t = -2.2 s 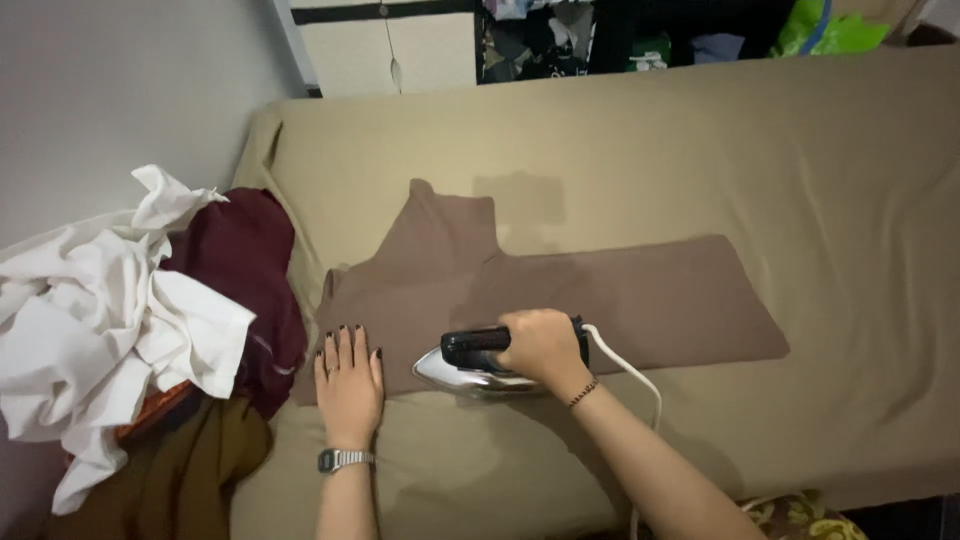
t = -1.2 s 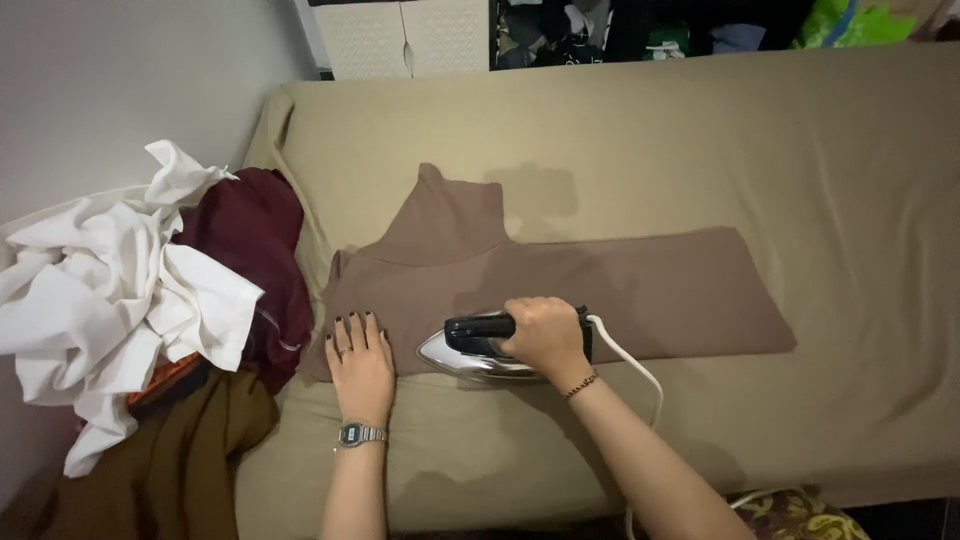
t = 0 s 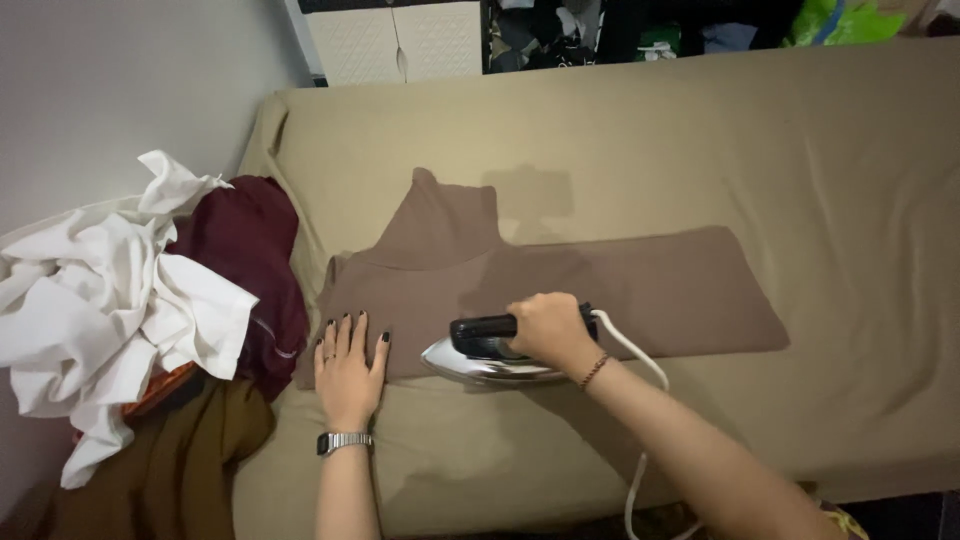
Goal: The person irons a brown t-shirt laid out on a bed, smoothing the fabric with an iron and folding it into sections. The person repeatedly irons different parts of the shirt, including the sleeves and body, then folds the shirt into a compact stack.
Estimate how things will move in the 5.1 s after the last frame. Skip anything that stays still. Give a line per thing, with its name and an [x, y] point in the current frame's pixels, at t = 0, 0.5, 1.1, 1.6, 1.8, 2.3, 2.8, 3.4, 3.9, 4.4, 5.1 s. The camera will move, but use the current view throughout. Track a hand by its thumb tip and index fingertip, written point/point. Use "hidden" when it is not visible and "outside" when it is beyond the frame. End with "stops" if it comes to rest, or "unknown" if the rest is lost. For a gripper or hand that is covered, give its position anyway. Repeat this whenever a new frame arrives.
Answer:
black and silver clothes iron: [506, 348] [688, 343] [734, 345] [776, 350] [721, 353] [699, 351] [671, 351] [453, 353] [648, 326] [556, 320] [415, 286]
left hand: [384, 337]/[363, 318] [388, 338]/[364, 319] [364, 348]/[331, 324] [362, 347]/[331, 323] [360, 346]/[330, 323] [359, 348]/[329, 324] [347, 343]/[330, 323] [340, 342]/[329, 322] [340, 342]/[331, 324] [339, 341]/[331, 320] [388, 359]/[320, 321]
right hand: [509, 336]/[517, 321] [693, 325]/[710, 326] [731, 330]/[752, 332] [784, 338]/[784, 330] [733, 344]/[734, 329] [707, 338]/[712, 324] [679, 335]/[683, 320] [452, 343]/[459, 333] [651, 310]/[660, 304] [557, 305]/[564, 292] [414, 269]/[423, 263]

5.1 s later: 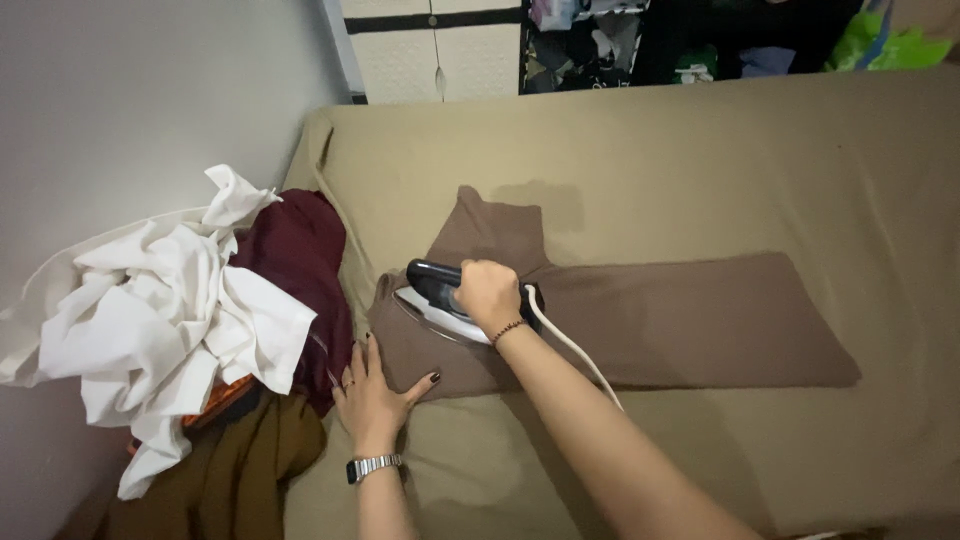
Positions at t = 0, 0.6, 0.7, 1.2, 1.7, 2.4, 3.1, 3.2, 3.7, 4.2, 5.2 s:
black and silver clothes iron: [462, 305] [455, 304] [457, 306] [668, 330] [710, 348] [630, 299] [707, 374] [679, 373] [498, 365] [726, 354] [708, 311]
left hand: [436, 378]/[369, 337] [439, 379]/[371, 338] [437, 379]/[371, 338] [437, 381]/[372, 339] [457, 364]/[424, 329] [457, 366]/[431, 331] [440, 358]/[416, 329] [431, 356]/[411, 330] [416, 354]/[397, 329] [417, 360]/[401, 334] [471, 367]/[441, 325]
right hand: [462, 287]/[470, 282] [456, 289]/[467, 287] [458, 290]/[468, 288] [652, 313]/[694, 313] [700, 330]/[714, 315] [628, 280]/[649, 283] [716, 354]/[716, 349] [682, 355]/[694, 356] [502, 352]/[508, 348] [725, 336]/[742, 335] [716, 285]/[724, 293]

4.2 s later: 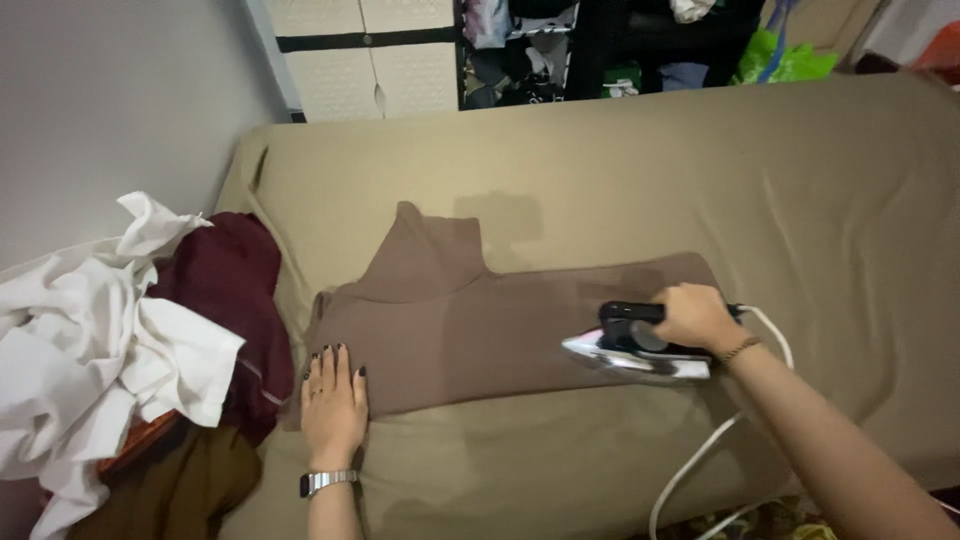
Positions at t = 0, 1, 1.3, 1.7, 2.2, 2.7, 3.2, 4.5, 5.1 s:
black and silver clothes iron: [650, 342] [633, 303] [678, 338] [662, 327] [647, 307] [662, 323] [658, 305] [719, 334] [711, 293]
left hand: [358, 374]/[341, 349] [412, 375]/[381, 336] [410, 375]/[381, 338] stops
right hand: [647, 325]/[662, 323] [638, 278]/[646, 285] [669, 325]/[695, 335] [654, 285]/[638, 262] [635, 258]/[629, 239] [659, 273]/[657, 253] [654, 256]/[646, 237] [723, 278]/[714, 269] [716, 244]/[714, 228]

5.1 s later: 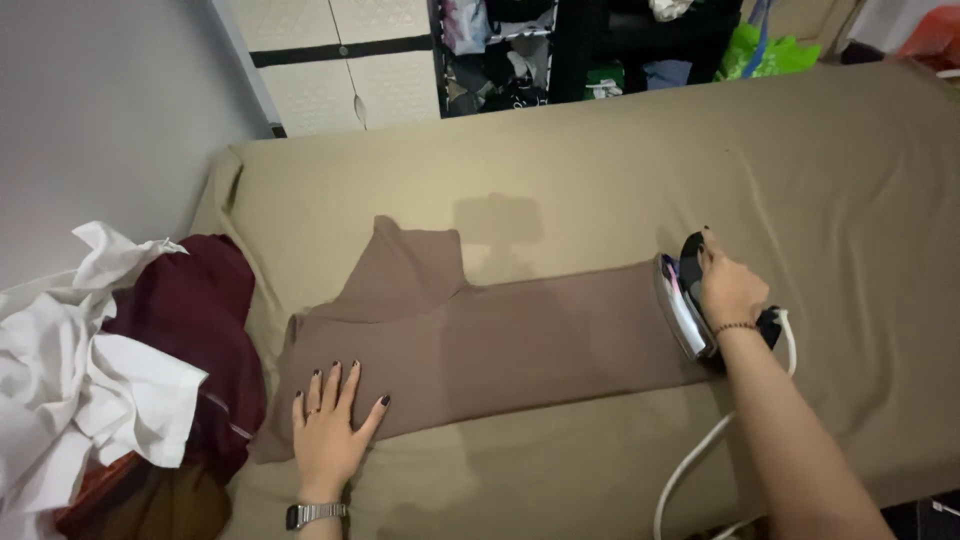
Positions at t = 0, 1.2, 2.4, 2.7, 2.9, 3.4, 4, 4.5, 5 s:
black and silver clothes iron: [703, 301] [573, 382] [697, 381] [652, 381] [572, 373] [489, 350] [486, 350] [578, 337] [588, 329]
left hand: [383, 404]/[357, 366] [322, 400]/[319, 371] [332, 402]/[317, 376] [341, 399]/[326, 372] [362, 400]/[337, 371] [364, 395]/[351, 376] [360, 409]/[366, 377] [386, 401]/[357, 371] [382, 405]/[350, 369]
right hand: [706, 250]/[703, 233] [563, 337]/[586, 356] [694, 333]/[710, 363] [646, 337]/[652, 345] [552, 326]/[576, 359] [470, 302]/[496, 335] [470, 308]/[487, 323] [566, 290]/[579, 312] [579, 287]/[594, 312]

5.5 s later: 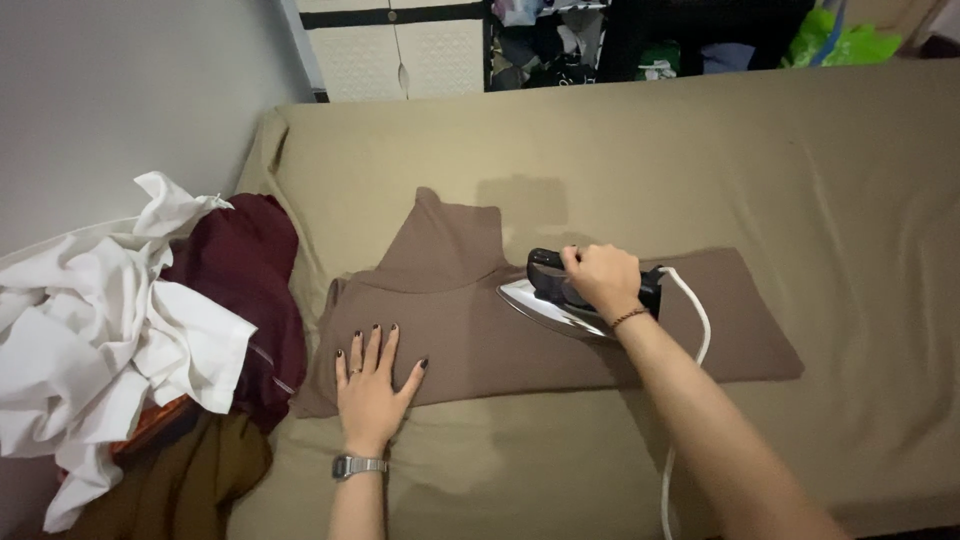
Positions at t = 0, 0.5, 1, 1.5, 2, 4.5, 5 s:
black and silver clothes iron: [576, 295] [735, 325] [739, 311] [828, 374] [829, 338] [842, 348] [842, 348]
right hand: [570, 249]/[593, 279] [734, 264]/[754, 298] [750, 253]/[757, 295] [833, 313]/[858, 359] [843, 282]/[853, 317] [868, 350]/[863, 339] [508, 225]/[513, 230]

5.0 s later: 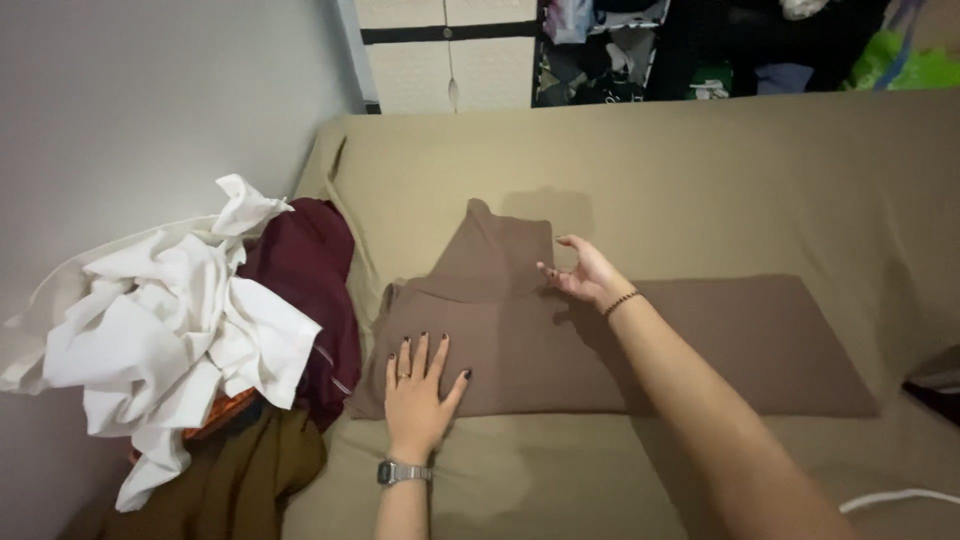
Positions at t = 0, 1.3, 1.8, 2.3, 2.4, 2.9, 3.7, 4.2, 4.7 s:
brown t-shirt: [593, 341] [610, 349] stops
left hand: [465, 377]/[446, 339] [455, 373]/[441, 342] [430, 378]/[430, 357] [422, 333]/[423, 337] [423, 317]/[419, 324] [445, 294]/[405, 272] [468, 388]/[444, 368] [498, 388]/[474, 356] [494, 381]/[462, 345]
right hand: [559, 241]/[563, 246] [514, 332]/[524, 318] [561, 325]/[547, 357] [560, 311]/[569, 317] [560, 311]/[567, 311] [550, 322]/[564, 298] [535, 329]/[551, 290] [487, 320]/[484, 314] [431, 265]/[439, 273]

